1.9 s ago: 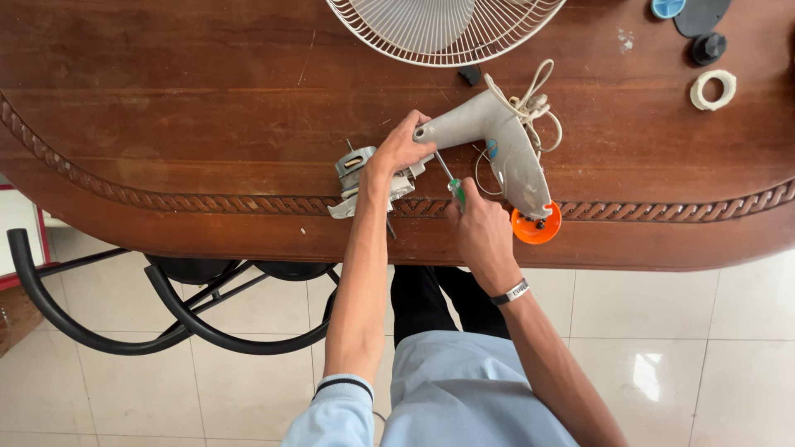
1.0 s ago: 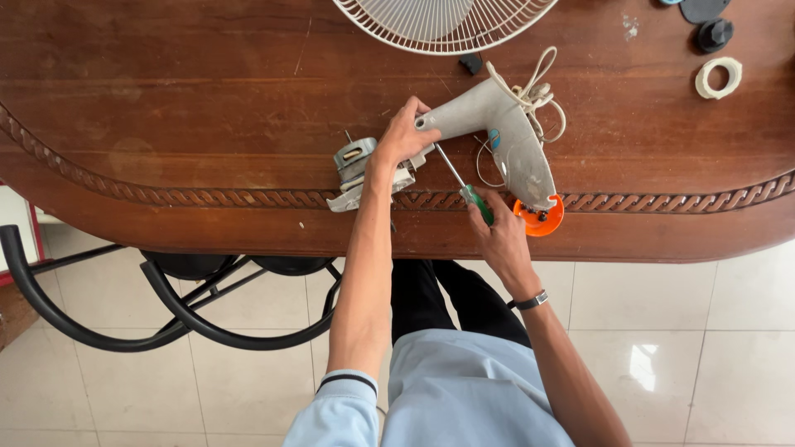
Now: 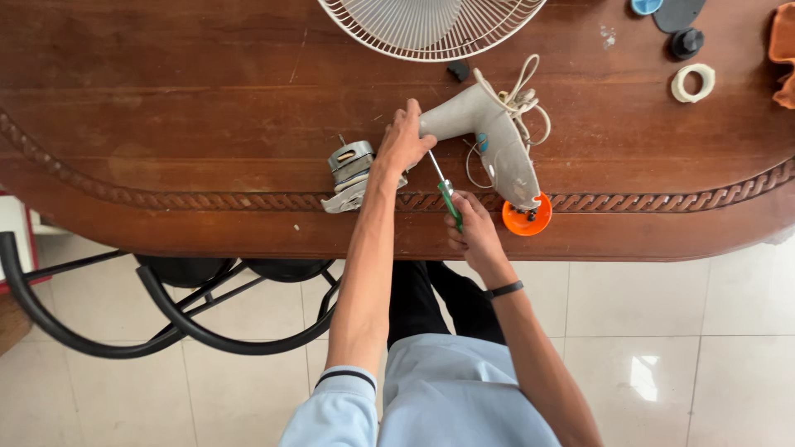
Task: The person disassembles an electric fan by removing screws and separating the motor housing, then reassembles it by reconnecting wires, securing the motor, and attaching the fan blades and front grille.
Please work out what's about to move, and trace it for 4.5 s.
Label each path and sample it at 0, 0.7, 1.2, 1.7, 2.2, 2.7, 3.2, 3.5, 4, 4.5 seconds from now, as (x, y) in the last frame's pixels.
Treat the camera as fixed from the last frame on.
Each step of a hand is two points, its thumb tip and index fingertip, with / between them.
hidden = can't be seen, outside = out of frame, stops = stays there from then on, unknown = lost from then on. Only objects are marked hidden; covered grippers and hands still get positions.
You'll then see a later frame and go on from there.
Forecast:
green-handled screwdriver: (443, 186) (566, 162) (559, 150) (593, 149) (688, 129) (705, 157) (700, 172) (648, 186) (654, 180) (654, 180)
fan stand with motor: (477, 117) (474, 119) (474, 121) (494, 113) (576, 90) (612, 100) (605, 96) (596, 102) (592, 99) (589, 107)
left hand: (433, 141)/(417, 113) (360, 162)/(335, 142) (371, 194)/(351, 190) (376, 178)/(359, 180) (444, 158)/(424, 159) (480, 173)/(460, 168) (468, 165)/(439, 150) (480, 143)/(461, 159) (477, 153)/(455, 145) (478, 154)/(446, 117)
right hand: (456, 195)/(448, 195) (521, 193)/(549, 190) (517, 180)/(538, 180) (539, 174)/(562, 174) (620, 153)/(649, 153) (655, 163)/(669, 182) (689, 175)/(666, 188) (636, 202)/(652, 208) (611, 173)/(631, 156) (596, 187)/(611, 175)

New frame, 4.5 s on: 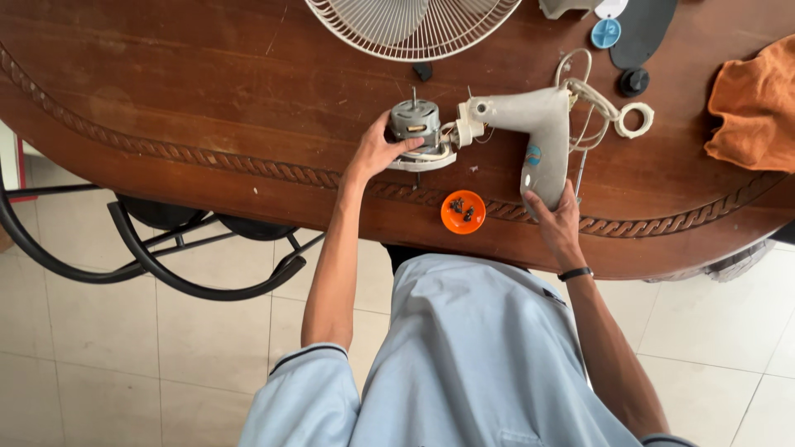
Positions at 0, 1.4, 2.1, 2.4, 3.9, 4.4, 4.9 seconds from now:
fan stand with motor: (528, 114) (526, 105) (539, 101) (528, 100) (514, 101) (471, 127) (451, 132)
bundled white power cord: (588, 99) (576, 104) (577, 55) (562, 61) stops
yellow rotary switch: hidden (784, 17) (784, 17) (784, 17) (622, 116) (516, 144) (440, 170)
left hand: (421, 146)/(400, 106) (558, 164)/(528, 102) (563, 145)/(547, 94) (558, 131)/(540, 89) (508, 137)/(515, 68) (440, 133)/(456, 73) (442, 80)/(429, 77)
right hand: (526, 193)/(545, 183) (582, 114)/(588, 106) (596, 65)/(623, 24) (563, 151)/(570, 124) (599, 101)/(578, 97) (536, 104)/(525, 92) (484, 125)/(480, 110)

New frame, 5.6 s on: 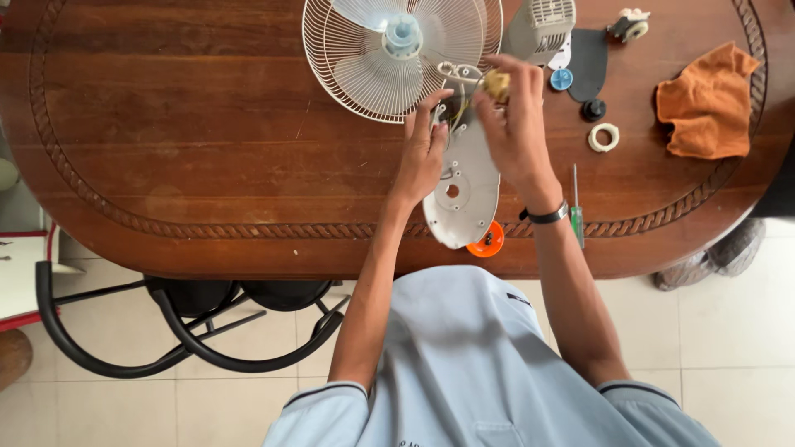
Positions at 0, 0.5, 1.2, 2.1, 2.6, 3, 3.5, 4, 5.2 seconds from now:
yellow rotary switch: (496, 84) (521, 92) (485, 124) (500, 117) (537, 104) (549, 93) (561, 42) (484, 150) (497, 153)
left hand: (446, 126)/(449, 93) (438, 131)/(457, 107) (446, 144)/(456, 120) (453, 147)/(465, 112) (442, 146)/(459, 107) (442, 147)/(460, 105) (448, 153)/(464, 130) (436, 123)/(449, 111) (454, 120)/(441, 111)
right hand: (482, 97)/(493, 66) (505, 105)/(537, 66) (471, 146)/(499, 100) (496, 128)/(508, 113) (511, 107)/(555, 93) (523, 100)/(562, 78) (528, 50)/(574, 35) (468, 171)/(500, 138) (477, 167)/(509, 149)

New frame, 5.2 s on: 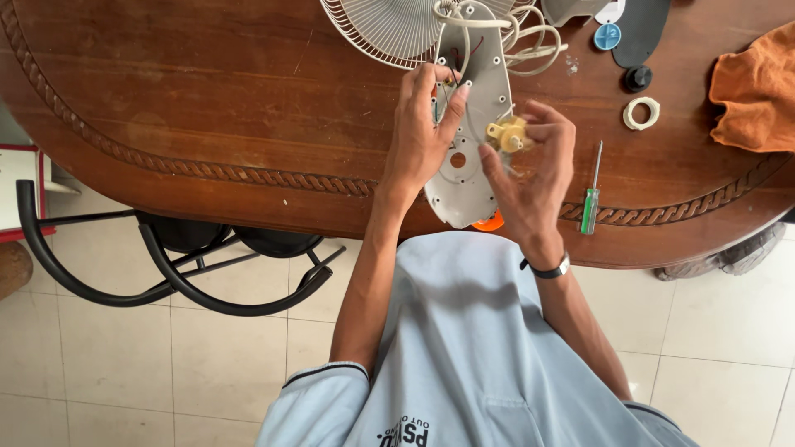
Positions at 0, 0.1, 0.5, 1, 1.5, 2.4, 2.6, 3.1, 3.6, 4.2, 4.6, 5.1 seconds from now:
fan stand with motor: (470, 118) (468, 117) (470, 117) (470, 116) (470, 116) (464, 120) (464, 118) (456, 116) (450, 117) (432, 108) (430, 112) (438, 134)
yellow rotary switch: (511, 134) (516, 129) (496, 140) (469, 155) (462, 156) (462, 160) (461, 166) (448, 162) (440, 165) (438, 153) (441, 154) (455, 168)
left hand: (465, 90)/(452, 77) (471, 94)/(450, 83) (467, 98)/(452, 79) (464, 95)/(453, 79) (464, 95)/(451, 80) (441, 90)/(426, 78) (439, 88)/(427, 79) (439, 127)/(426, 105) (438, 155)/(425, 109) (436, 148)/(403, 98) (440, 152)/(401, 104) (458, 169)/(408, 129)
right hand: (485, 147)/(525, 130) (492, 150)/(532, 129) (478, 164)/(458, 137) (471, 182)/(481, 121) (456, 182)/(456, 156) (460, 184)/(504, 135) (461, 189)/(505, 134) (445, 185)/(477, 136) (432, 186)/(466, 137) (582, 194)/(631, 173) (615, 219)/(645, 204) (628, 199)/(636, 188)

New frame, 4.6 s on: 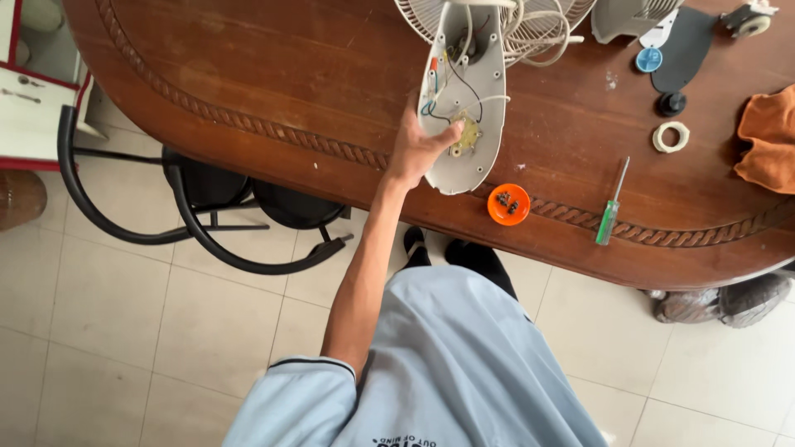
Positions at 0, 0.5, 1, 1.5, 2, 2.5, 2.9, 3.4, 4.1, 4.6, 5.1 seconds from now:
fan stand with motor: (465, 91) (467, 113) (428, 137) (439, 160) (456, 152) (444, 137) (462, 131) (470, 118) (468, 108) (475, 111) (483, 107)
yellow rotary switch: (465, 134) (475, 149) (442, 158) (454, 179) (475, 174) (461, 157) (473, 151) (477, 144) (474, 142) (481, 140) (489, 139)
small dark screw: hidden hidden hidden hidden hidden hidden hidden hidden (540, 208) (537, 188) (489, 176)
left hand: (465, 129)/(439, 80) (478, 147)/(440, 104) (441, 161)/(387, 135) (454, 185)/(390, 158) (476, 179)/(421, 149) (456, 161)/(408, 127) (469, 148)/(427, 110) (475, 140)/(438, 94) (468, 136)/(442, 94) (474, 136)/(446, 93) (481, 134)/(451, 90)
right hand: (615, 231)/(647, 222) (632, 220)/(642, 212) (544, 226)/(540, 218) (517, 216)/(521, 208) (516, 209)/(519, 207) (518, 209)/(521, 205) (519, 217)/(524, 208) (518, 210)/(521, 207) (542, 204)/(543, 206) (548, 178)/(548, 174) (488, 172)/(494, 161)

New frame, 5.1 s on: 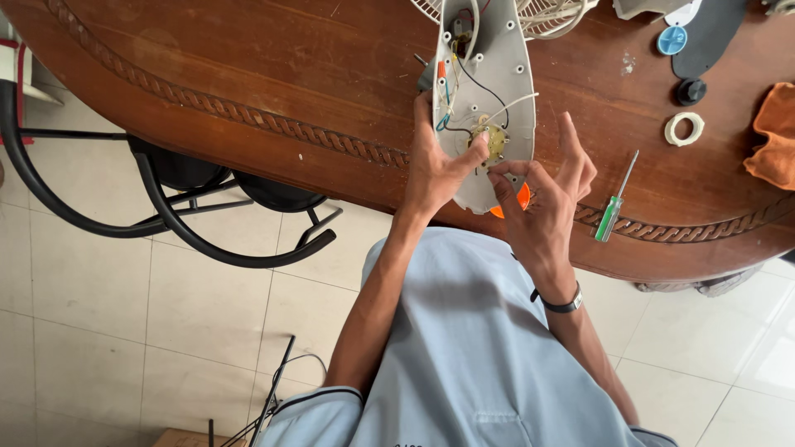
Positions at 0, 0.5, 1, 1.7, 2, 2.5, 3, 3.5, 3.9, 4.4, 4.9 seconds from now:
green-handled screwdriver: (616, 200) (616, 200) (616, 200) (616, 200) (617, 196) (619, 190) (679, 199) (641, 196) stops
fan stand with motor: (486, 106) (486, 103) (487, 101) (491, 100) (497, 102) (506, 103) (508, 107) (517, 107) (519, 104) stops
yellow rotary switch: (492, 142) (492, 140) (495, 139) (500, 140) (504, 141) (514, 142) (518, 139) (524, 140) stops
small dark screw: (488, 171) (485, 165) (488, 161) (504, 156) stops
left hand: (484, 137)/(447, 84) (488, 137)/(450, 86) (489, 136)/(453, 86) (493, 136)/(457, 90) (508, 138)/(458, 84) (520, 136)/(469, 91) (529, 141)/(466, 84) (528, 135)/(477, 81) (532, 134)/(480, 81) (537, 135)/(470, 73) (539, 133)/(478, 75)
right hand: (492, 179)/(498, 168) (487, 177)/(493, 163) (489, 170)/(501, 167) (494, 180)/(511, 173) (610, 179)/(619, 179) (615, 213)/(625, 217) (772, 219)/(773, 208) (706, 211)/(716, 203) (691, 210)/(703, 205) (694, 209)/(708, 204) (686, 203)/(702, 200)

